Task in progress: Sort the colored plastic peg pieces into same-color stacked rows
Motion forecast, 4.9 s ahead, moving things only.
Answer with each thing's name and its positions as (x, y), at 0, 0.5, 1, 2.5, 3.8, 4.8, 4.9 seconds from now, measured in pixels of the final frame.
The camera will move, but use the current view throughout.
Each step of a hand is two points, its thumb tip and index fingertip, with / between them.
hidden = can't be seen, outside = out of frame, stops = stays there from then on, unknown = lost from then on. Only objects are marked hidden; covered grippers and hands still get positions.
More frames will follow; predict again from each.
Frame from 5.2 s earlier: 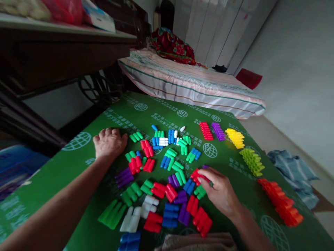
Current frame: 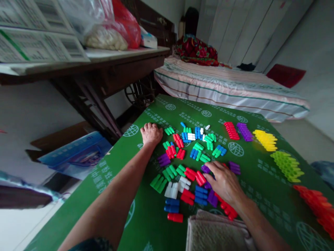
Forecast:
small purple peg piece: (206, 169) (213, 182) (228, 188) (236, 195) stops
left hand: (161, 129)/(156, 127) (160, 131)/(155, 127) (158, 149)/(156, 146) (162, 158)/(158, 152) (165, 162)/(161, 156) (163, 160)/(159, 153) (163, 160)/(159, 153)
right hand: (207, 174)/(203, 167) (215, 184)/(209, 176) (228, 191)/(221, 182) (234, 195)/(229, 185) (235, 198)/(230, 187) (235, 195)/(229, 186) (235, 195)/(229, 186)

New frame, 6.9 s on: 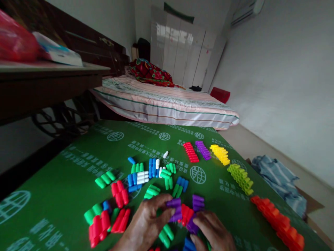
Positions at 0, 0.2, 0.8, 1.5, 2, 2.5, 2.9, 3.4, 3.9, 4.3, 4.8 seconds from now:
long purple peg piece: (174, 210) (173, 208) (173, 206) (175, 208) (176, 213) (207, 154) (208, 152) stops
left hand: (176, 210)/(177, 207) (175, 211)/(176, 207) (174, 209)/(174, 200) (168, 208)/(171, 200) (170, 212)/(173, 205) (174, 210)/(175, 203) (176, 210)/(178, 209) stops
right hand: (198, 232)/(192, 221) (194, 231)/(188, 219) (185, 212)/(182, 203) (179, 228)/(171, 204) (182, 241)/(171, 215) (207, 160)/(209, 158) (209, 154)/(212, 154) stops

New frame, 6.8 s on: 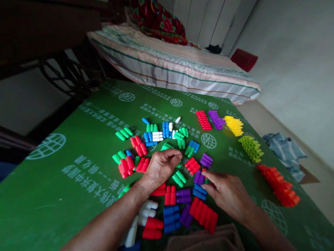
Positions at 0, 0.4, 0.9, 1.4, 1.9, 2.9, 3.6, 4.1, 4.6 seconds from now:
small purple peg piece: (199, 178) (199, 178) (198, 179) (221, 112) (216, 116) (216, 115) hidden hidden hidden
right hand: (206, 185)/(200, 178) (204, 184)/(201, 177) (204, 188)/(199, 181) (219, 117)/(223, 116) (213, 117)/(219, 117) (211, 114)/(219, 117) (216, 111)/(221, 114) (211, 164)/(205, 159) (194, 203)/(191, 203)

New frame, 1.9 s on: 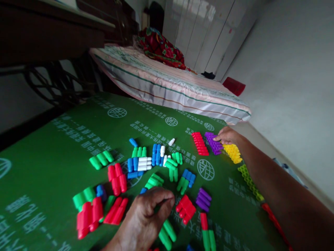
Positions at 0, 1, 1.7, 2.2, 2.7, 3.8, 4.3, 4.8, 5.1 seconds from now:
small purple peg piece: outside outside outside outside outside (224, 212) (221, 201) (214, 134) (213, 134)
left hand: (174, 203)/(175, 208) (174, 202)/(176, 208) (174, 203)/(176, 210) (175, 202)/(178, 207) (177, 203)/(179, 210) (170, 193)/(171, 196) (169, 194)/(170, 195) (169, 195)/(170, 200) (170, 196)/(172, 200)
right hand: (213, 140)/(218, 140) (210, 137)/(219, 140) (215, 134)/(221, 138) (213, 207)/(205, 197) outside (230, 224)/(219, 207) (224, 209)/(222, 203) (211, 135)/(216, 135) (209, 135)/(216, 136)

